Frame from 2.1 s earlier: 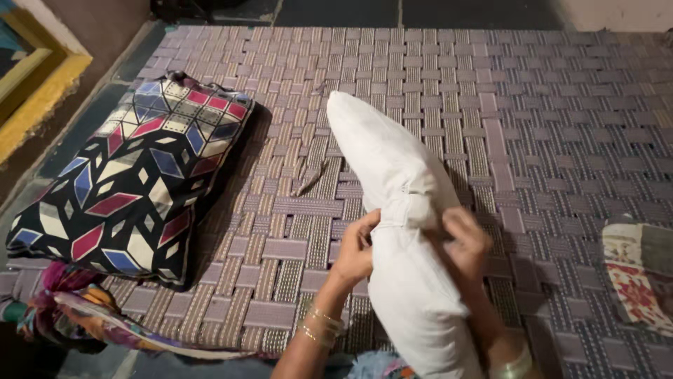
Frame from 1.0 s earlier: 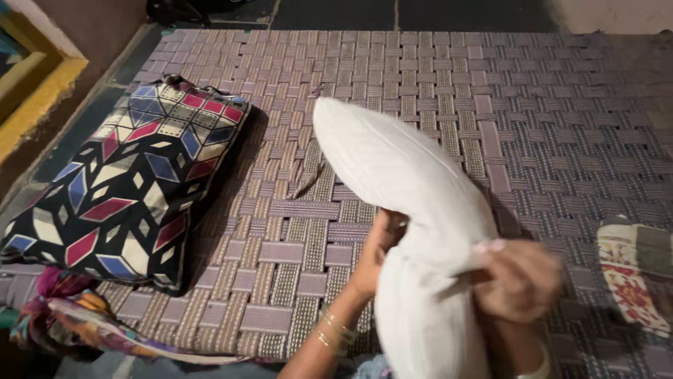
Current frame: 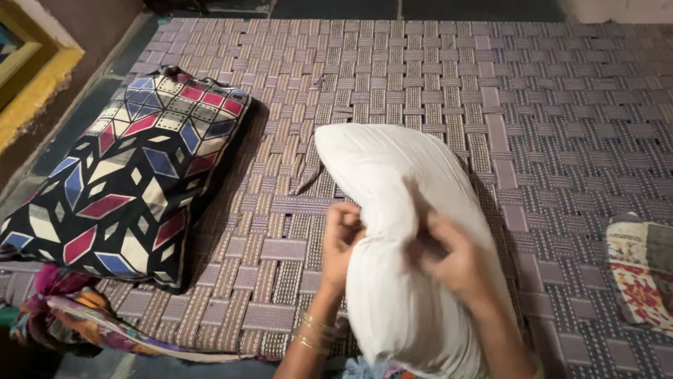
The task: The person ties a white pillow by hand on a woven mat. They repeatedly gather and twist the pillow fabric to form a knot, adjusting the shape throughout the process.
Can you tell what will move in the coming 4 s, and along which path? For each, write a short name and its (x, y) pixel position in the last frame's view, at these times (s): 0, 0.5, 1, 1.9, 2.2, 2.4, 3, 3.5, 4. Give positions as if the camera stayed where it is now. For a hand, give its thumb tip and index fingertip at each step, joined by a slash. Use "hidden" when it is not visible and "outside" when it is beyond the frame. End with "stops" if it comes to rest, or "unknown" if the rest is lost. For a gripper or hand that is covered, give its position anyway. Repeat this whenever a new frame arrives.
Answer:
left hand: (374, 236)/(357, 215) (376, 241)/(358, 218) (386, 243)/(368, 214) (387, 242)/(372, 231) (356, 235)/(342, 229) (385, 265)/(374, 230) (378, 260)/(361, 232) (363, 250)/(353, 240) (413, 264)/(404, 217)
right hand: (418, 253)/(430, 223) (437, 240)/(440, 227) (445, 233)/(450, 219) (419, 260)/(427, 238) (456, 246)/(467, 223) (420, 264)/(423, 238) (429, 265)/(438, 238) (464, 234)/(472, 220) (436, 262)/(435, 242)

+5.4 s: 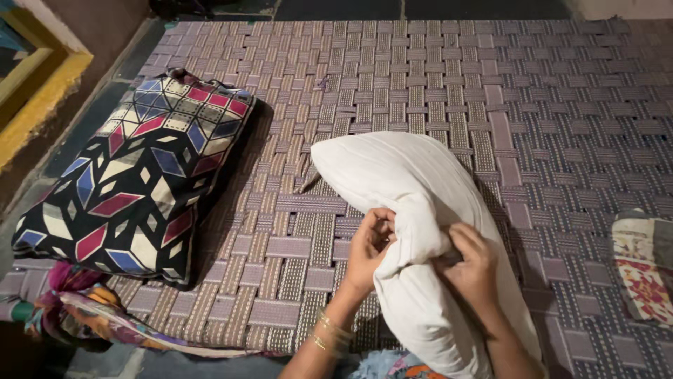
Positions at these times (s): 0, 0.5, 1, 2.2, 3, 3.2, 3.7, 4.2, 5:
white pillow: (440, 251) (440, 250) (440, 248) (434, 251) (441, 211) (435, 196) (431, 199) (425, 213) (436, 228)
left hand: (404, 240)/(395, 221) (407, 245)/(398, 219) (412, 250)/(400, 214) (395, 253)/(390, 225) (420, 185)/(413, 164) (404, 185)/(397, 166) (374, 201)/(362, 187) (377, 209)/(381, 199) (404, 231)/(407, 226)
right hand: (438, 254)/(450, 227) (435, 247)/(442, 228) (432, 248)/(440, 228) (419, 267)/(418, 246) (483, 178)/(483, 161) (483, 163)/(494, 152) (425, 177)/(433, 166) (399, 214)/(395, 196) (458, 186)/(463, 170)

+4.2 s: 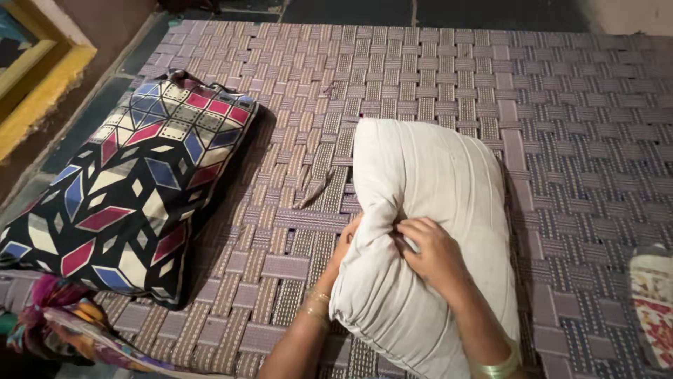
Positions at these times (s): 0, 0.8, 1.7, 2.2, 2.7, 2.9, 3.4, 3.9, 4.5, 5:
white pillow: (433, 244) (446, 266) (434, 267) (436, 265) (440, 264) (440, 265) (441, 262) (440, 266) (441, 268) (446, 267)
left hand: (382, 234)/(386, 222) (410, 265)/(414, 259) (377, 244)/(387, 226) (389, 240)/(392, 230) (396, 241)/(400, 228) (392, 251)/(400, 239) (393, 239)/(394, 223) (385, 235)/(385, 218) (393, 242)/(394, 226) (394, 241)/(396, 226)
right hand: (405, 246)/(402, 227) (472, 225)/(479, 207) (434, 227)/(440, 219) (409, 260)/(417, 235) (411, 247)/(419, 232) (445, 234)/(460, 219) (413, 248)/(419, 227) (442, 235)/(445, 227) (416, 251)/(421, 238) (412, 254)/(417, 243)

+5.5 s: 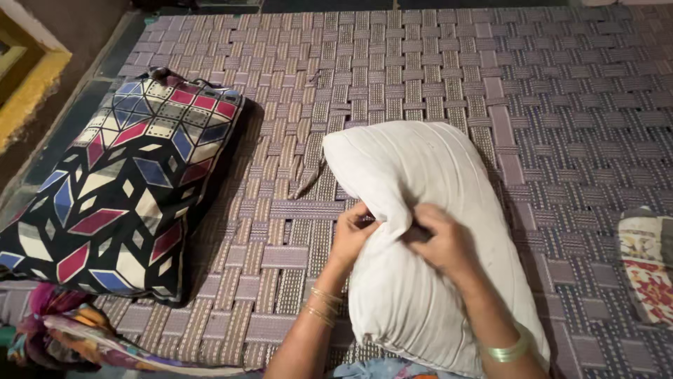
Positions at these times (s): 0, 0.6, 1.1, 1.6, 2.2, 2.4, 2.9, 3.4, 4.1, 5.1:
white pillow: (440, 244) (440, 243) (434, 245) (439, 243) (437, 241) (435, 242) (433, 240) (438, 238) (437, 231) (440, 214)
left hand: (383, 220)/(384, 211) (393, 224)/(391, 200) (384, 220)/(381, 211) (389, 224)/(378, 199) (397, 230)/(393, 212) (386, 221)/(386, 212) (391, 225)/(390, 217) (397, 226)/(394, 206) (375, 210)/(370, 197) (391, 229)/(386, 220)
right hand: (416, 236)/(423, 208) (409, 227)/(418, 211) (404, 241)/(412, 214) (411, 232)/(422, 210) (429, 224)/(437, 208) (410, 245)/(418, 212) (426, 228)/(431, 212) (425, 233)/(435, 210) (386, 224)/(401, 201) (451, 201)/(464, 181)

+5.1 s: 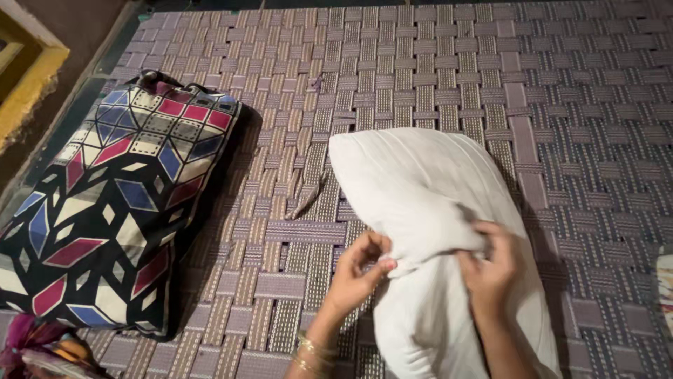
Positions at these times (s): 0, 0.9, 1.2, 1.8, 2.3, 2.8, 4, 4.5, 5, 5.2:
white pillow: (450, 255) (439, 266) (435, 265) (438, 220) (440, 246) (463, 251) (467, 249) stops
left hand: (394, 267)/(388, 256) (385, 254)/(386, 227) (341, 244)/(341, 222) (360, 233)/(369, 230) (382, 263)/(389, 274) (365, 247)/(379, 240) (390, 239)/(394, 234) (398, 247)/(398, 235) (396, 245)/(400, 237) (399, 245)/(397, 245)
right hand: (463, 240)/(479, 220) (409, 256)/(408, 240) (387, 272)/(382, 261) (384, 197)/(390, 195) (415, 273)/(412, 255) (425, 340)/(414, 312) (420, 244)/(425, 225) (410, 253)/(413, 235) (440, 227)/(447, 221) (462, 219)/(470, 224)

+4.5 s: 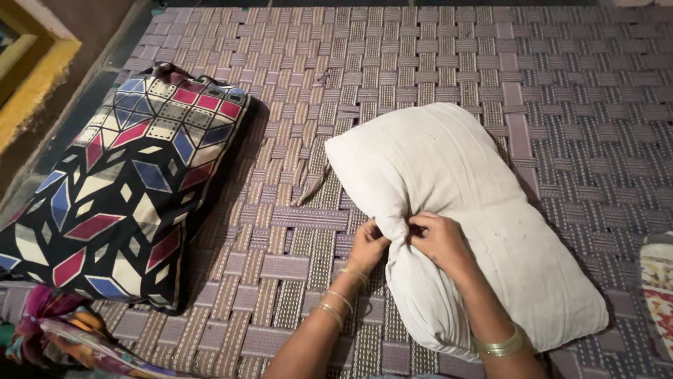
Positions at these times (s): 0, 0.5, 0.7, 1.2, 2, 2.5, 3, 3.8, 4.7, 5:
right hand: (407, 236)/(410, 219) (436, 210)/(443, 204) (456, 202)/(464, 208) (422, 227)/(429, 214) (448, 213)/(456, 203) (445, 210)/(450, 201) (401, 249)/(410, 228) (444, 222)/(453, 216) (413, 239)/(423, 224) (405, 244)/(411, 225)

